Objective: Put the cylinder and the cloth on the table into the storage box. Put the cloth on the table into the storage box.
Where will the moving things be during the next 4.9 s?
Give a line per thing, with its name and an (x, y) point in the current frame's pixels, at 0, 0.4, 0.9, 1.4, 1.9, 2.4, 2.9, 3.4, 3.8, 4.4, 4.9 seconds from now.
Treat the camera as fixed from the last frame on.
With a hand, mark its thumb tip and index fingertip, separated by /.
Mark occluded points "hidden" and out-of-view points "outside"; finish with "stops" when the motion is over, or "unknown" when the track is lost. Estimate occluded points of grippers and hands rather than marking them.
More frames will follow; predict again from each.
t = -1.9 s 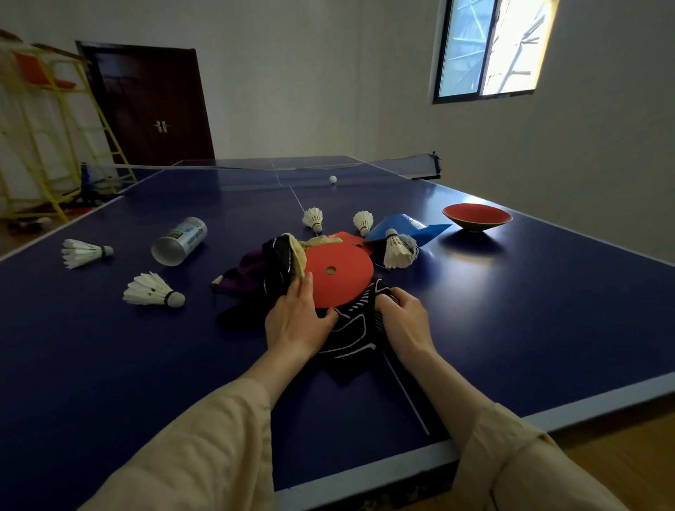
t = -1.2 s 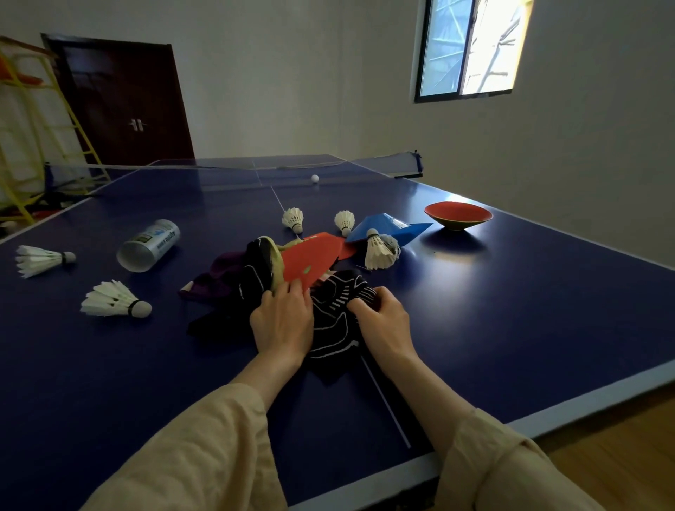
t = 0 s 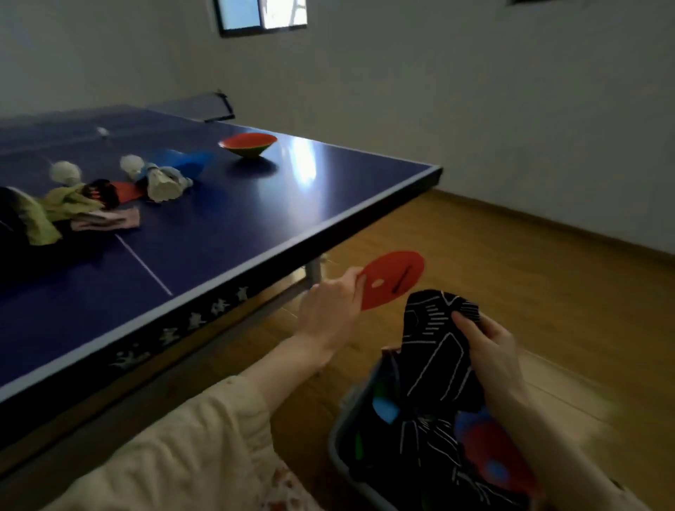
red plastic disc: (390, 278) (436, 429) stops
black cloth with white lines: (438, 350) (558, 442) (515, 462) stops
black cloth with white lines: (8, 216) (8, 216) (8, 216) (8, 216) (8, 216) outside (10, 213) outside outside (6, 215) outside
yellow-green cloth: (51, 209) (51, 209) (51, 209) (51, 209) (51, 209) (51, 209) (51, 209) (51, 209) (49, 214) (57, 203) (114, 154)
pink cloth: (108, 219) (108, 219) (108, 219) (108, 219) (108, 219) (108, 219) (124, 230) (129, 229) (142, 225) stops
left hand: (368, 271)/(369, 271) (401, 454)/(405, 419) (391, 419)/(387, 412) (320, 260)/(317, 267) (62, 242)/(43, 211) (42, 245)/outside (33, 234)/(13, 221) outside (10, 234)/outside outside outside
right hand: (455, 315)/(446, 310) (542, 408)/(530, 403) (502, 404)/(509, 389) (342, 274)/(333, 281) (170, 238)/(159, 232) (106, 239)/(81, 211) (123, 221)/(127, 212) (126, 206)/(128, 193) (73, 245)/(83, 206) (77, 192)/(82, 208) (108, 64)/(85, 55)

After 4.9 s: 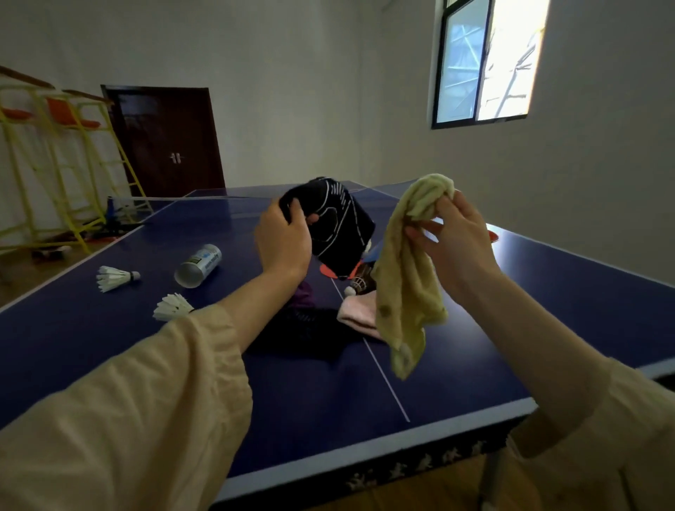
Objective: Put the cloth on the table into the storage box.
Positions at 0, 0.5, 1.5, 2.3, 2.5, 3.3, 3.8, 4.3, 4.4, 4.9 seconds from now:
black cloth with white lines: (333, 223) (588, 353) outside stops
yellow-green cloth: (409, 274) (670, 419) outside hidden hidden hidden hidden outside stops
plain black cloth: (306, 331) (306, 331) (306, 331) (306, 331) (306, 331) (317, 330) (304, 375) outside outside outside
pink cloth: (361, 313) (361, 313) (361, 313) (361, 313) (361, 313) (378, 318) (418, 362) outside outside outside
left hand: (294, 197)/(302, 202) (556, 294)/(543, 315) outside (523, 359)/(527, 335) (387, 321)/(389, 299) (317, 330)/(318, 336) (355, 350)/(353, 363) (662, 456)/(655, 458) outside outside
right hand: (431, 199)/(420, 194) outside outside (558, 353)/(538, 355) (451, 333)/(448, 332) (379, 328)/(379, 334) (427, 365)/(422, 374) outside outside outside

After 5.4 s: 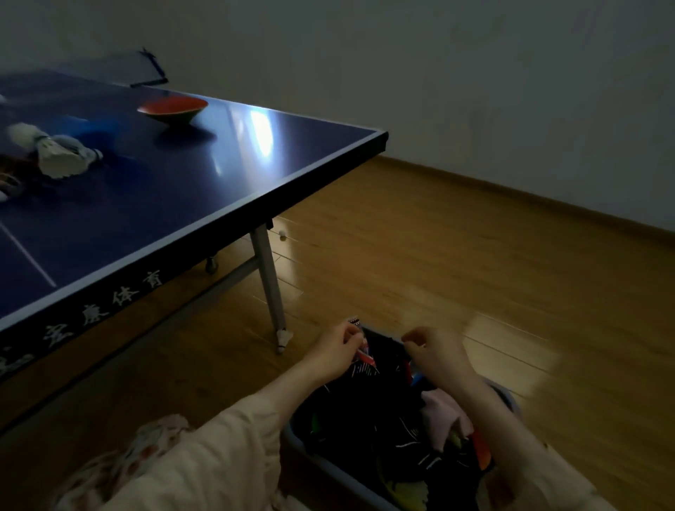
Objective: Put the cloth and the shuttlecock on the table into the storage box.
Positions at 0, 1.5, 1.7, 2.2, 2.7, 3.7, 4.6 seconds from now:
purple cloth: hidden outside outside outside outside (53, 264) (437, 360)
white shuttlecock: outside outside outside outside outside outside (372, 385)
left hand: (361, 331)/(366, 337) outside outside outside outside outside (350, 388)/(346, 380)
right hand: (409, 339)/(401, 340) (5, 225)/outside outside outside outside (68, 262)/(88, 272) (449, 358)/(451, 362)

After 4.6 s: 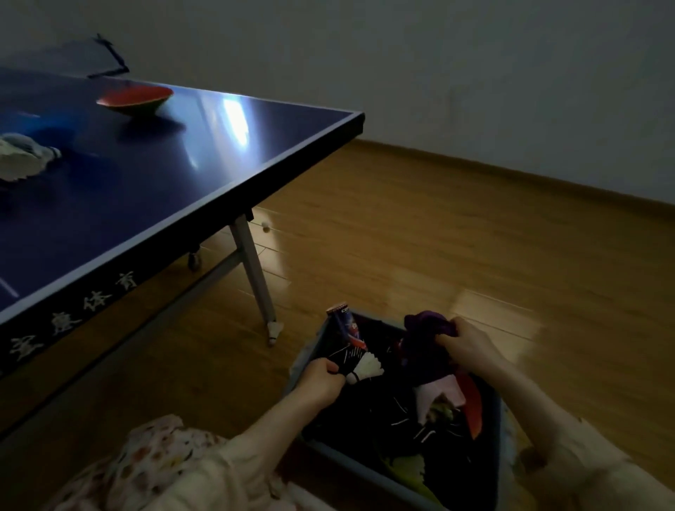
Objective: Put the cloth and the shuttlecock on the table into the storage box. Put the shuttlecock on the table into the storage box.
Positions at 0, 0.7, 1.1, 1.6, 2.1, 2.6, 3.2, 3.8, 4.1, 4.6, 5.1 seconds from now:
purple cloth: (426, 339) hidden hidden hidden hidden hidden (407, 370) stops
black shuttlecock: outside outside outside outside outside outside (145, 190) (347, 385) (347, 385) hidden hidden
white shuttlecock: (18, 158) (18, 158) (18, 158) (18, 158) (25, 155) (74, 178) (302, 235) (428, 320) (372, 342) stops
left hand: (342, 374)/(339, 367) (232, 233)/(243, 225) outside outside outside outside (198, 217)/(196, 219) (341, 354)/(324, 339) (319, 350)/(306, 339) (218, 193)/(217, 178) outside
right hand: (437, 336)/(440, 340) (233, 233)/(230, 236) (59, 215)/(56, 210) outside/(29, 149) outside/(39, 152) (17, 163)/(59, 161) (266, 233)/(296, 214) (411, 314)/(437, 305) (383, 308)/(412, 293) (225, 203)/(226, 196) (51, 196)/(53, 184)

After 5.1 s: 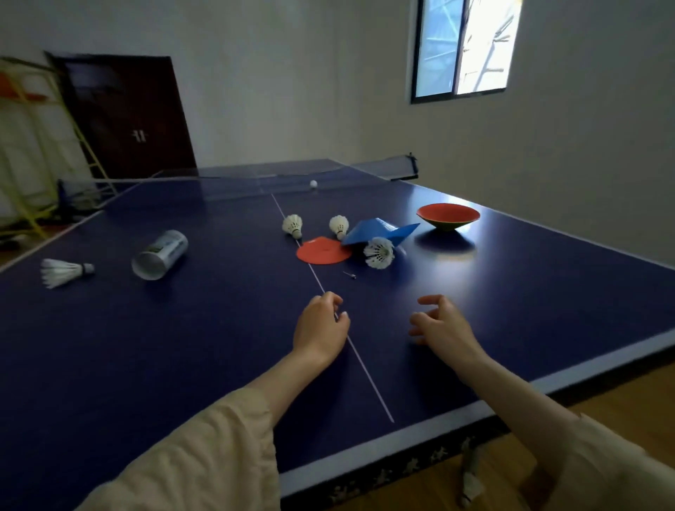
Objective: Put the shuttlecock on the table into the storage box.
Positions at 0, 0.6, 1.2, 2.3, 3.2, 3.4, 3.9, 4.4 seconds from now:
white shuttlecock: (380, 253) (380, 253) (383, 256) outside outside outside outside hidden
small feather scrap: (350, 275) (350, 275) (352, 277) (603, 438) hidden hidden hidden hidden
left hand: (343, 309)/(339, 298) (360, 275)/(344, 258) (353, 271)/(346, 275) (607, 428)/(598, 432) outside outside (650, 477)/(641, 480) (366, 315)/(366, 312)
right hand: (414, 315)/(415, 303) (385, 261)/(403, 260) (397, 265)/(392, 279) outside outside outside outside/(674, 432) (466, 347)/(460, 343)

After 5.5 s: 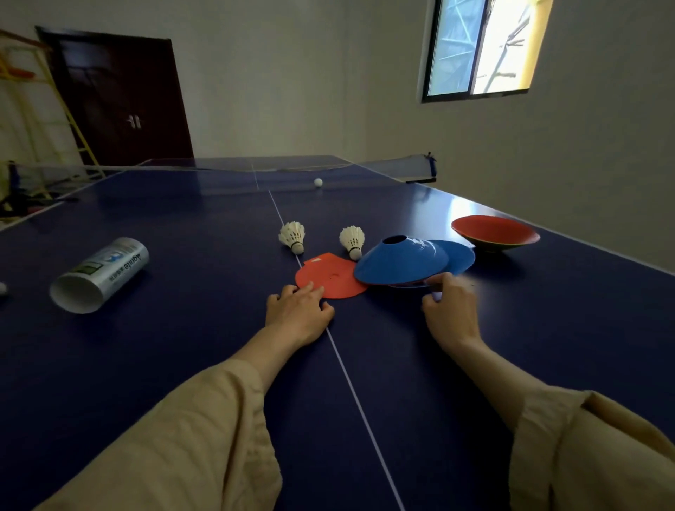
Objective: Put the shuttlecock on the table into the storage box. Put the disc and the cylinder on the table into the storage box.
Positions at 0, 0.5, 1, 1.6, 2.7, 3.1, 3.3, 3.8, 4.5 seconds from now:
red plastic disc: (331, 276) (328, 279) (331, 279) (334, 283) outside hidden hidden hidden hidden
blue disc cone: (449, 260) (460, 287) (457, 286) (463, 282) outside hidden hidden hidden hidden
blue disc cone: (400, 260) (397, 269) (400, 269) (400, 280) (485, 490) stops
left hand: (328, 300)/(321, 287) (335, 304)/(316, 298) (343, 284)/(296, 268) (316, 282)/(319, 275) (274, 508)/(262, 428) unknown
right hand: (432, 298)/(429, 286) (457, 307)/(454, 305) (453, 307)/(449, 309) (462, 307)/(513, 286) outside unknown

